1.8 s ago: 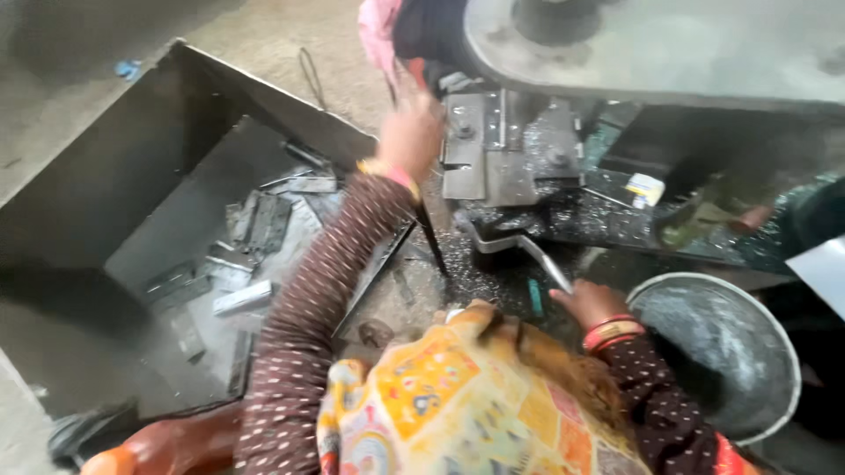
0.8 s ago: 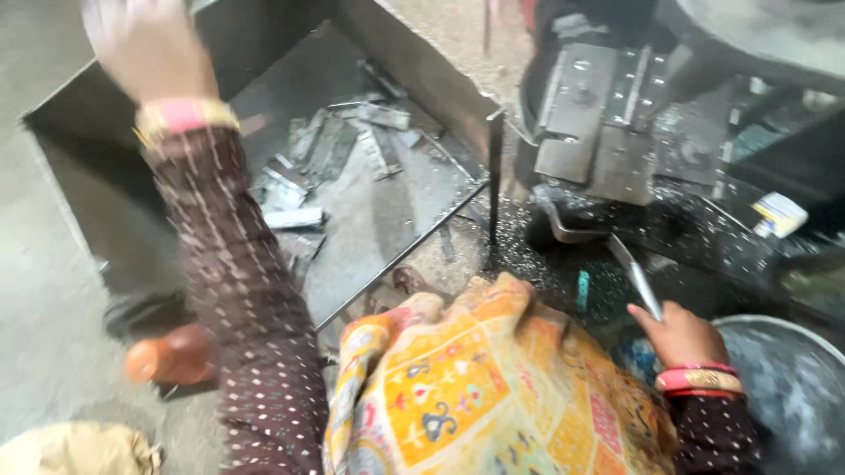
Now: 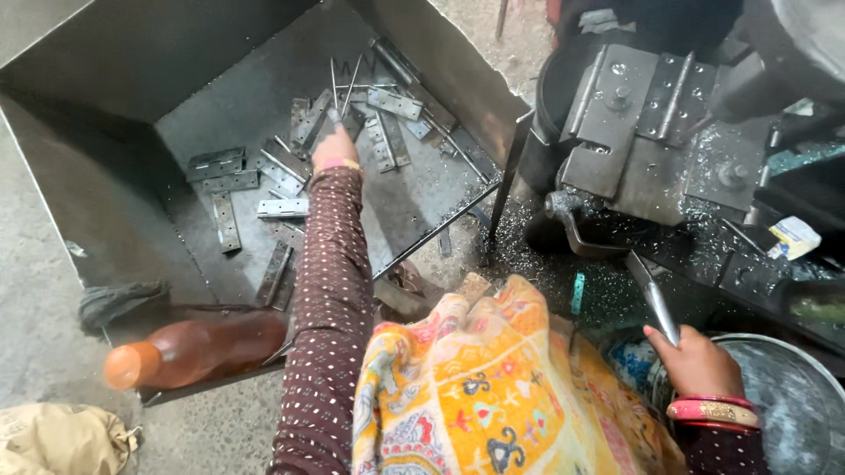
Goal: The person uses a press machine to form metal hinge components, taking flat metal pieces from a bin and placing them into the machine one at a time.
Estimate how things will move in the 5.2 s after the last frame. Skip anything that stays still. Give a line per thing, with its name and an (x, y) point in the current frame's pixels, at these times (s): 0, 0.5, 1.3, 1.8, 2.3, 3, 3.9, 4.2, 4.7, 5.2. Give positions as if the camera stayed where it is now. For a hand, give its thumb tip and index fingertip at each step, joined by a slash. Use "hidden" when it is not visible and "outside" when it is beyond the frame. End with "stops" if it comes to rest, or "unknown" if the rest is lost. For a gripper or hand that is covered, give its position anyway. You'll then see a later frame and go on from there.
long bent wire rake: (341, 98) (372, 189) (376, 201) (373, 123) (348, 162) (363, 189) (302, 192) (205, 164) (218, 194) (330, 276)
left hand: (342, 138)/(338, 130) (360, 243)/(363, 223) (363, 254)/(364, 230) (369, 170)/(364, 165) (343, 222)/(336, 194) (350, 239)/(347, 213) (312, 258)/(304, 230) (229, 204)/(223, 204) (275, 245)/(245, 236) (336, 323)/(331, 300)

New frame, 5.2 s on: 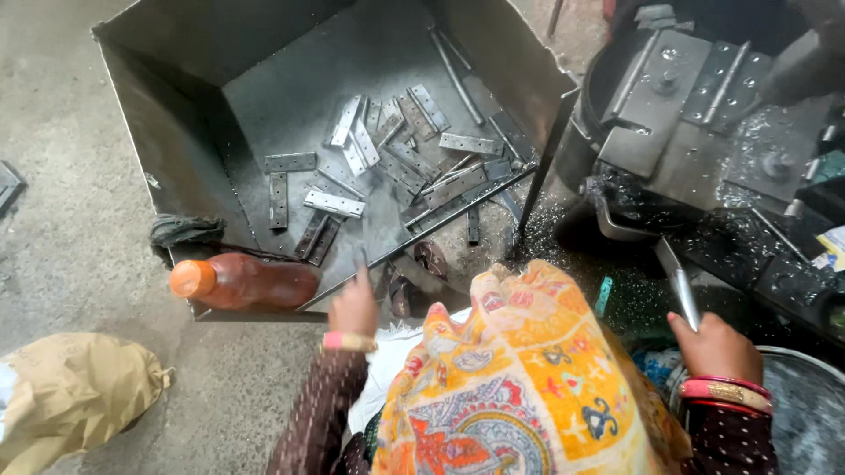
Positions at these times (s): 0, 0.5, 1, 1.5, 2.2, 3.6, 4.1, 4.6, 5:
long bent wire rake: (362, 244) (349, 133) (352, 236) (296, 174) (298, 271) hidden hidden (563, 15) (563, 15)
bent metal press lever: (672, 267) (674, 269) (682, 268) (681, 271) (683, 263) (674, 286) (677, 287) (666, 289) (660, 282)
steel hinge: hidden hidden hidden hidden hidden hidden (367, 172) (536, 120) (692, 165)
left hand: (362, 289)/(361, 267) (372, 181)/(368, 178) (356, 291)/(349, 274) (310, 212)/(305, 210) (320, 310)/(308, 304) (386, 149)/(371, 133) (385, 212)/(381, 186) (499, 145)/(526, 123) (639, 185)/(672, 142)
right hand: (674, 317)/(697, 339) (676, 316)/(699, 333) (681, 314)/(703, 333) (681, 314)/(704, 333) (681, 309)/(705, 327) (672, 332)/(693, 350) (674, 332)/(696, 353) (663, 334)/(679, 349) (656, 329)/(673, 343)

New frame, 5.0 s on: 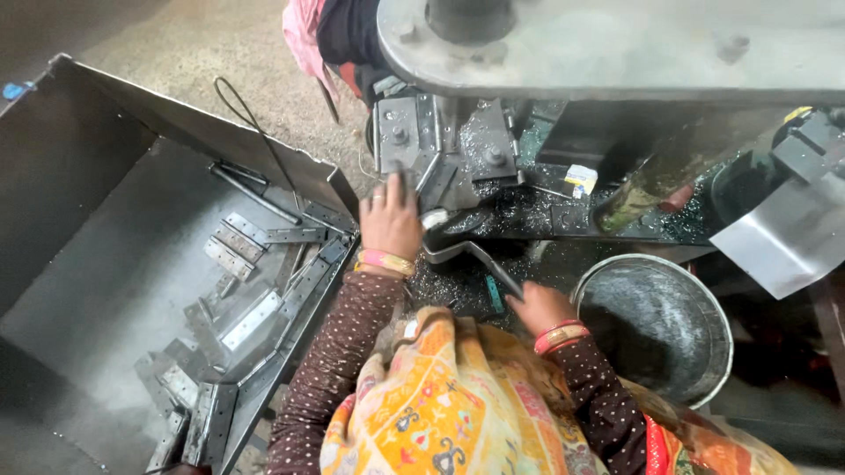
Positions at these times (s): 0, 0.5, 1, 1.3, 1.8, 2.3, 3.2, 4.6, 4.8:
steel hinge: (429, 179) (441, 171) (436, 169) (435, 165) (439, 155) (438, 152) (437, 136) (437, 130) (450, 184)
left hand: (408, 212)/(405, 172) (444, 217)/(435, 196) (437, 207)/(430, 177) (439, 210)/(429, 181) (442, 182)/(432, 163) (444, 188)/(433, 170) (439, 177)/(435, 169) (438, 168)/(436, 154) (446, 223)/(443, 198)
right hand: (507, 298)/(527, 299) (499, 282)/(515, 278) (496, 288)/(505, 287) (497, 297)/(513, 302) (503, 283)/(518, 280) (501, 283)/(513, 281) (499, 286)/(515, 285) (499, 285)/(521, 288) (493, 280)/(515, 279)

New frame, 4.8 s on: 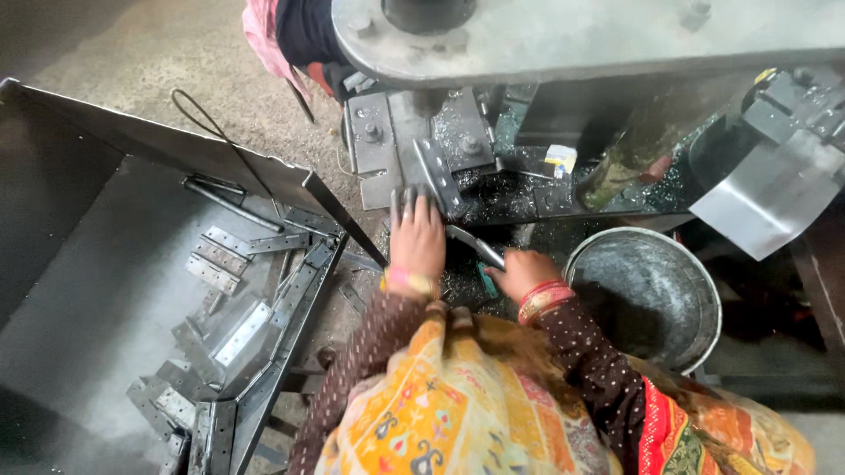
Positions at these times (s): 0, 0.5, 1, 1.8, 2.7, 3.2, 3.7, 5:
bent metal press lever: (471, 243) (472, 242) (473, 243) (471, 238) (475, 253) (480, 257) (476, 247) (477, 256)
steel hinge: (433, 178) (408, 157) (413, 173) (418, 150) (417, 127) (415, 111) (411, 118) (411, 118)
left hand: (433, 218)/(428, 192) (413, 177)/(409, 175) (418, 221)/(396, 190) (423, 189)/(416, 168) (429, 173)/(418, 156) (420, 154)/(417, 142) (330, 283)/(319, 263) (369, 221)/(355, 187)
right hand: (486, 271)/(508, 268) (486, 272)/(509, 272) (487, 274)/(508, 274) (492, 270)/(507, 267) (492, 285)/(510, 285) (499, 289)/(517, 291) (499, 281)/(525, 280) (497, 290)/(518, 291)

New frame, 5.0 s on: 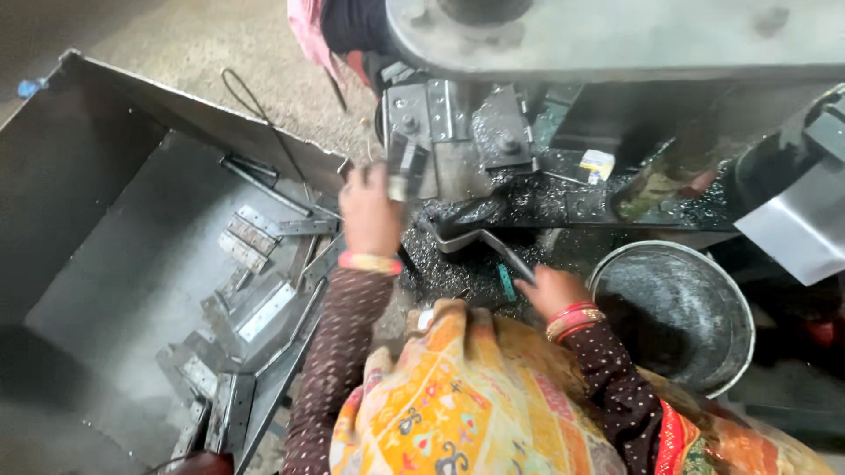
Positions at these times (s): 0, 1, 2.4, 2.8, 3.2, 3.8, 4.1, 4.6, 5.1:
bent metal press lever: (499, 247) (495, 234) (498, 233) (498, 241) (500, 234) (498, 236) (495, 229) (497, 255) (501, 246)
steel hinge: (407, 169) (452, 150) (447, 105) (446, 108) (465, 180) (439, 160) (434, 165) (455, 152) (451, 124)
left hand: (394, 202)/(383, 167) (460, 195)/(451, 176) (451, 145)/(444, 134) (446, 147)/(443, 142) (457, 212)/(457, 201) (432, 167)/(420, 151) (428, 215)/(419, 176) (457, 199)/(451, 170) (454, 163)/(449, 145)
right hand: (517, 282)/(538, 285) (516, 270)/(531, 271) (516, 267)/(536, 268) (515, 277)/(535, 278) (514, 267)/(534, 269) (513, 267)/(534, 268) (509, 264)/(531, 262) (516, 286)/(534, 291) (518, 279)/(535, 282)

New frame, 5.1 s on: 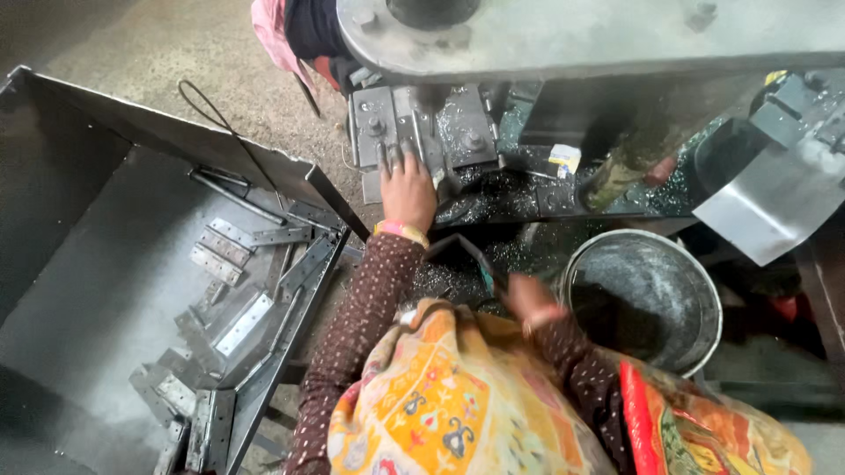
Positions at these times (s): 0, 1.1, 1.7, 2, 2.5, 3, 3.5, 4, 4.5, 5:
bent metal press lever: (475, 253) (472, 246) (480, 250) (478, 252) (485, 253) (481, 262) (476, 263) (451, 272) stops
steel hinge: (417, 137) (409, 126) (422, 121) (422, 121) (422, 121) (422, 121) hidden hidden hidden hidden
steel hinge: hidden hidden hidden hidden (286, 263) (335, 209) hidden hidden hidden hidden
left hand: (421, 175)/(416, 158) (417, 165)/(409, 154) (349, 259)/(335, 245) (310, 294)/(301, 278) (296, 273)/(298, 261) (317, 235)/(307, 206) (443, 241)/(446, 213) (487, 306)/(483, 298) (498, 307)/(490, 313) (508, 316)/(500, 322)
right hand: (494, 284)/(511, 286) (492, 276)/(510, 274) (500, 286)/(530, 287) (499, 286)/(529, 290) (504, 288)/(534, 293) (497, 297)/(519, 301) (495, 294)/(504, 295) (464, 304)/(479, 302) (457, 301)/(470, 299) (456, 306)/(468, 303)

